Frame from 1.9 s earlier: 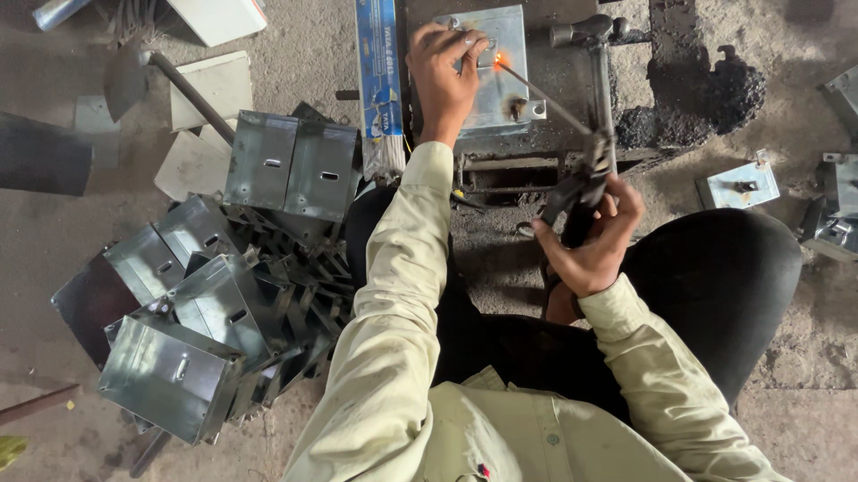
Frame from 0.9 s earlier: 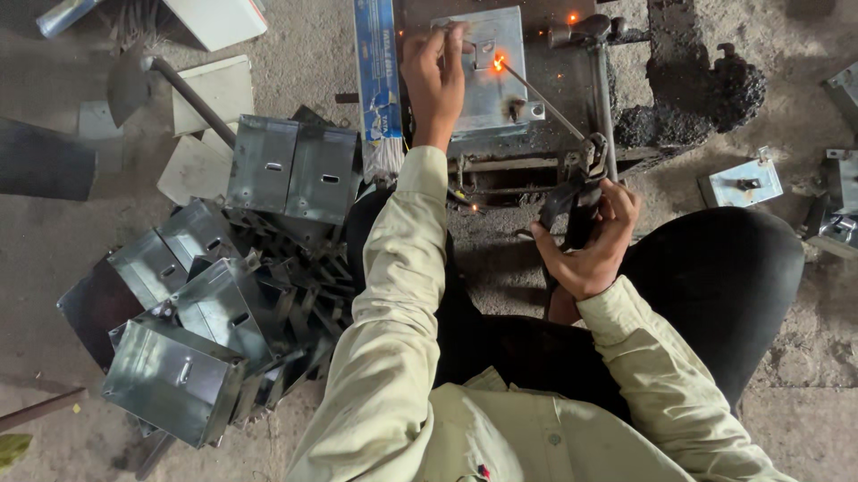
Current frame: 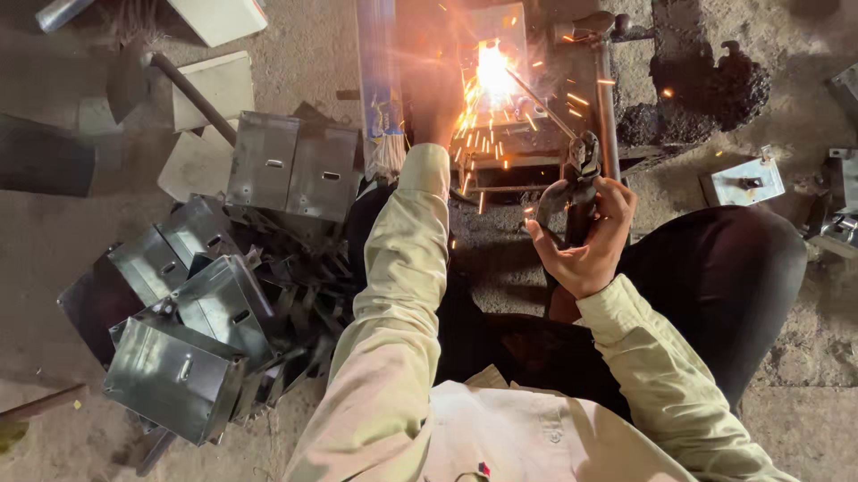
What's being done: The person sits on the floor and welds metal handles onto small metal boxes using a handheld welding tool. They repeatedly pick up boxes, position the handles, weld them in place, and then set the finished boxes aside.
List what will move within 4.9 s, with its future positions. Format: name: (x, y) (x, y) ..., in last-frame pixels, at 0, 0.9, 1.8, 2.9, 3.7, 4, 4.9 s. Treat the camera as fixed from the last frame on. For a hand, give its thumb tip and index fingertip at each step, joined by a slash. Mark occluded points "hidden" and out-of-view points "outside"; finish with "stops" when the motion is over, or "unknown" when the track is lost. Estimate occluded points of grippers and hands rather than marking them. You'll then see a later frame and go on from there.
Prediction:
black welding electrode holder with rod: (576, 190) (779, 298) (786, 297) stops
galvanized metal box with ring handle: (488, 70) (493, 65) (494, 60) (535, 131) (528, 132) (514, 126) (515, 74)
left hand: (447, 39)/(447, 32) (422, 56)/(397, 52) (496, 106)/(440, 94) (460, 170)/(542, 177) (459, 172)/(531, 171) (453, 174)/(531, 163) (466, 125)/(446, 30)
right hand: (533, 225)/(603, 181) (799, 302)/(755, 295) (832, 302)/(842, 304) (564, 93)/(583, 59) (546, 84)/(567, 61) (538, 94)/(553, 74) (807, 301)/(721, 296)

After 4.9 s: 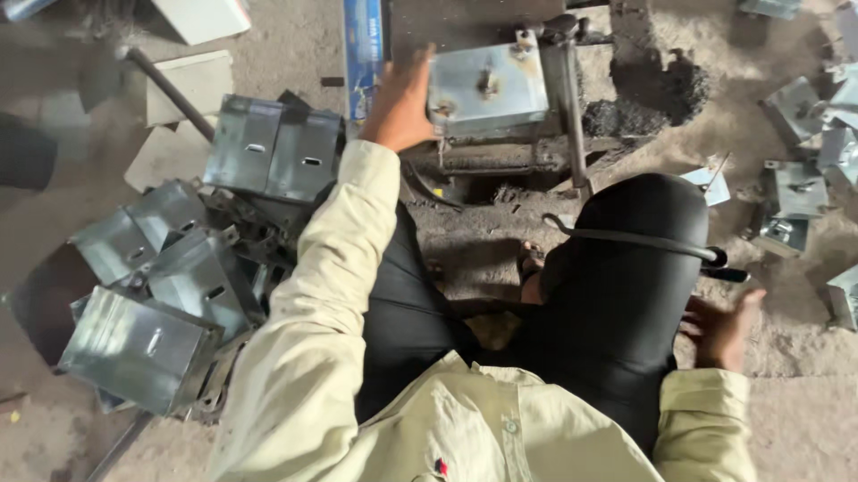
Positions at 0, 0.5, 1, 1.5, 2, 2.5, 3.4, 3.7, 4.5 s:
black welding electrode holder with rod: (724, 273) (762, 216) (612, 102) (577, 109) (605, 134) (608, 130) (613, 130) stops
small dark metal strip: hidden hidden (432, 117) (408, 112) (384, 106) (386, 108) (388, 118) stops
left hand: (445, 133)/(424, 46) (436, 130)/(426, 92) (439, 126)/(423, 105) (426, 115)/(412, 92) (396, 95)/(394, 94) (395, 99)/(397, 102) stops
right hand: (766, 293)/(690, 296) (816, 228)/(775, 204) (570, 156)/(642, 102) (540, 157)/(598, 100) (555, 174)/(621, 137) (553, 170)/(618, 129) (568, 168)/(621, 128) (570, 167)/(621, 127) (581, 162)/(621, 129)

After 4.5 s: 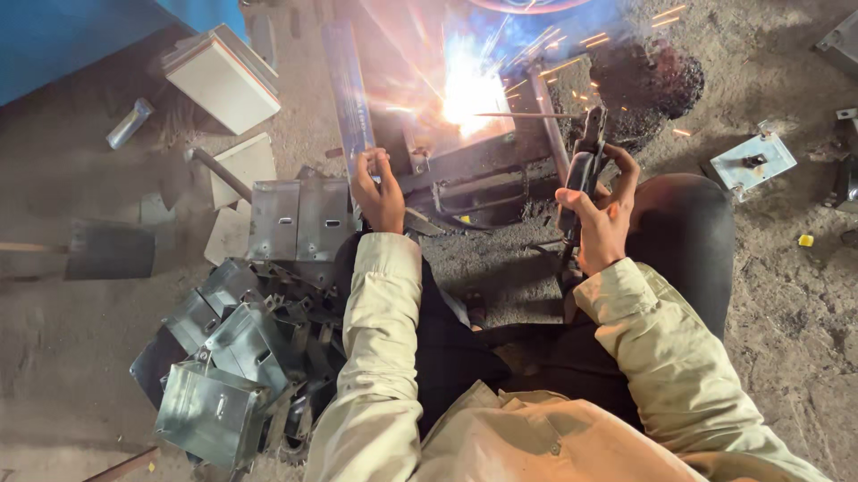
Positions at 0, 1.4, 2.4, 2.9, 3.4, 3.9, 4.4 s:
black welding electrode holder with rod: (585, 171) (421, 248) (416, 233) (419, 229) (418, 243) (423, 235) (419, 231)
small dark metal strip: (373, 167) (330, 169) (306, 176) (305, 172) stops
left hand: (380, 153)/(382, 152) (322, 173)/(331, 163) (319, 174)/(330, 162) (318, 171)/(330, 160) stops
right hand: (564, 193)/(607, 148) (446, 272)/(417, 236) (451, 262)/(418, 225) (455, 258)/(419, 223) (450, 265)/(416, 241) (454, 262)/(424, 229) (454, 258)/(423, 224)

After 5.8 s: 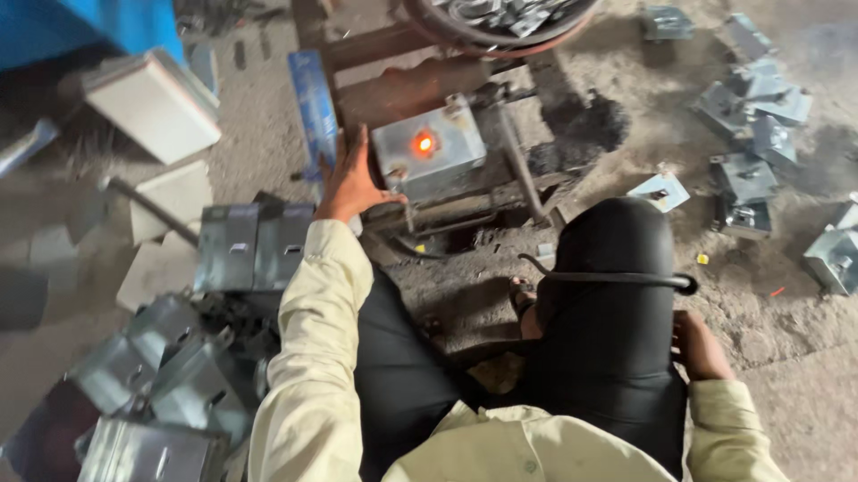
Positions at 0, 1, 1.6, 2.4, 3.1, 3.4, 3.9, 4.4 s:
galvanized metal box with ring handle: (428, 147) hidden (720, 170) stops
galvanized metal box with slot: (145, 453) (145, 453) (147, 472) (375, 200) (460, 195) (474, 220) stops
shiny metal ring handle: hidden hidden hidden hidden hidden hidden (483, 10) (475, 162)
small dark metal strip: hidden (539, 314) (526, 309) (527, 181) (531, 154) (522, 159) (509, 169) (496, 177)
left hand: (402, 203)/(358, 125) (568, 289)/(578, 227) (201, 417)/(168, 449) (312, 237)/(317, 229) (522, 239)/(488, 207) (545, 70)/(524, 11) (496, 17)/(481, 6) (481, 150)/(470, 151)
right hand: (690, 306)/(675, 304) (542, 343)/(541, 330) (504, 319)/(497, 303) (514, 179)/(514, 171) (523, 150)/(520, 145) (515, 155)/(517, 153) (517, 147)/(519, 138) (484, 186)/(490, 186)

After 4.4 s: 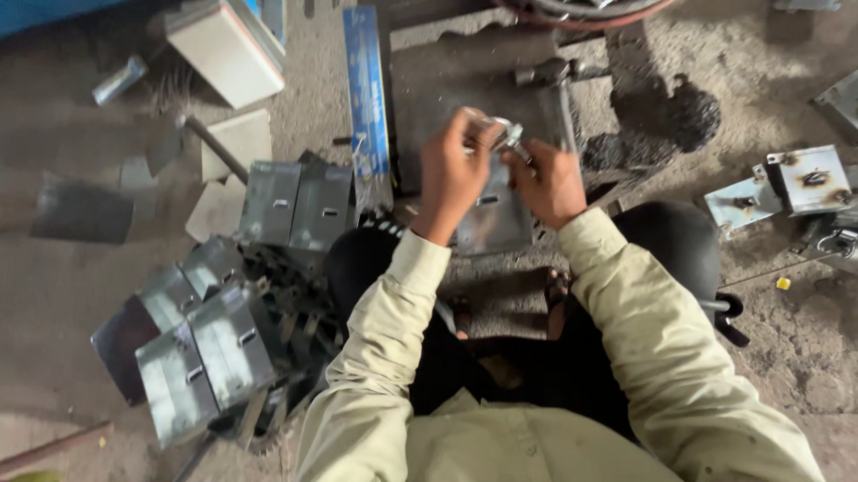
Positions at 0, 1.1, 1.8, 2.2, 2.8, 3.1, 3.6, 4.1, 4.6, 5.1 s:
galvanized metal box with slot: (491, 208) (496, 193) (494, 194) (488, 192) (470, 128) (476, 117) (477, 124) (480, 120) (477, 122) (438, 107)
ball-peen hammer: (564, 111) (577, 148) (568, 256) (594, 224) (506, 318) (430, 209) (423, 214) (417, 210) (510, 136) (472, 154)
shiny metal ring handle: (499, 135) (497, 198) (494, 200) (486, 207) hidden hidden hidden hidden hidden hidden
left hand: (501, 126)/(490, 125) (506, 254)/(508, 235) (515, 258)/(507, 228) (515, 250)/(504, 229) (464, 61)/(456, 87) (468, 62)/(460, 87) (465, 65)/(457, 95) (476, 63)/(465, 93) (465, 63)/(458, 103) (384, 130)/(399, 121)
right hand: (507, 163)/(516, 162) (583, 211)/(581, 197) (573, 288)/(586, 266) (621, 248)/(661, 188) (560, 304)/(607, 288) (488, 233)/(490, 203) (503, 237)/(510, 208) (511, 217)/(520, 200) (555, 137)/(563, 105) (744, 228)/(739, 226)

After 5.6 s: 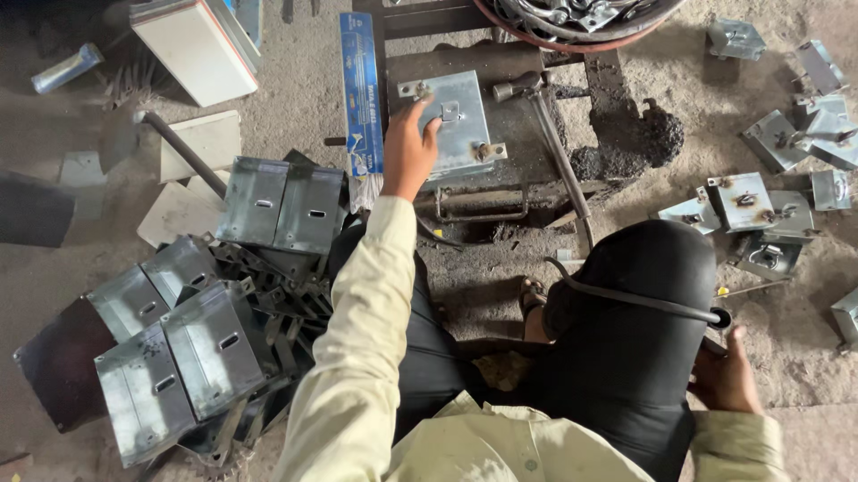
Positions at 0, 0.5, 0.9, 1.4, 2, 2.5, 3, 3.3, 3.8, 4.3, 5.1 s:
black welding electrode holder with rod: (713, 345) (786, 259) (691, 213) (677, 205) (662, 210) (590, 204) (552, 206) (546, 209) stops
left hand: (440, 116)/(433, 93) (453, 115)/(439, 114) (445, 113)/(444, 107) (450, 114)/(445, 103) (446, 115)/(443, 108) stops
right hand: (734, 334)/(679, 341) (826, 270)/(803, 251) (640, 223)/(726, 208) (627, 232)/(711, 208) (623, 227)/(694, 198) (556, 235)/(638, 210) (519, 242)/(587, 207) (514, 243)/(581, 207) (512, 246)/(575, 206) stops

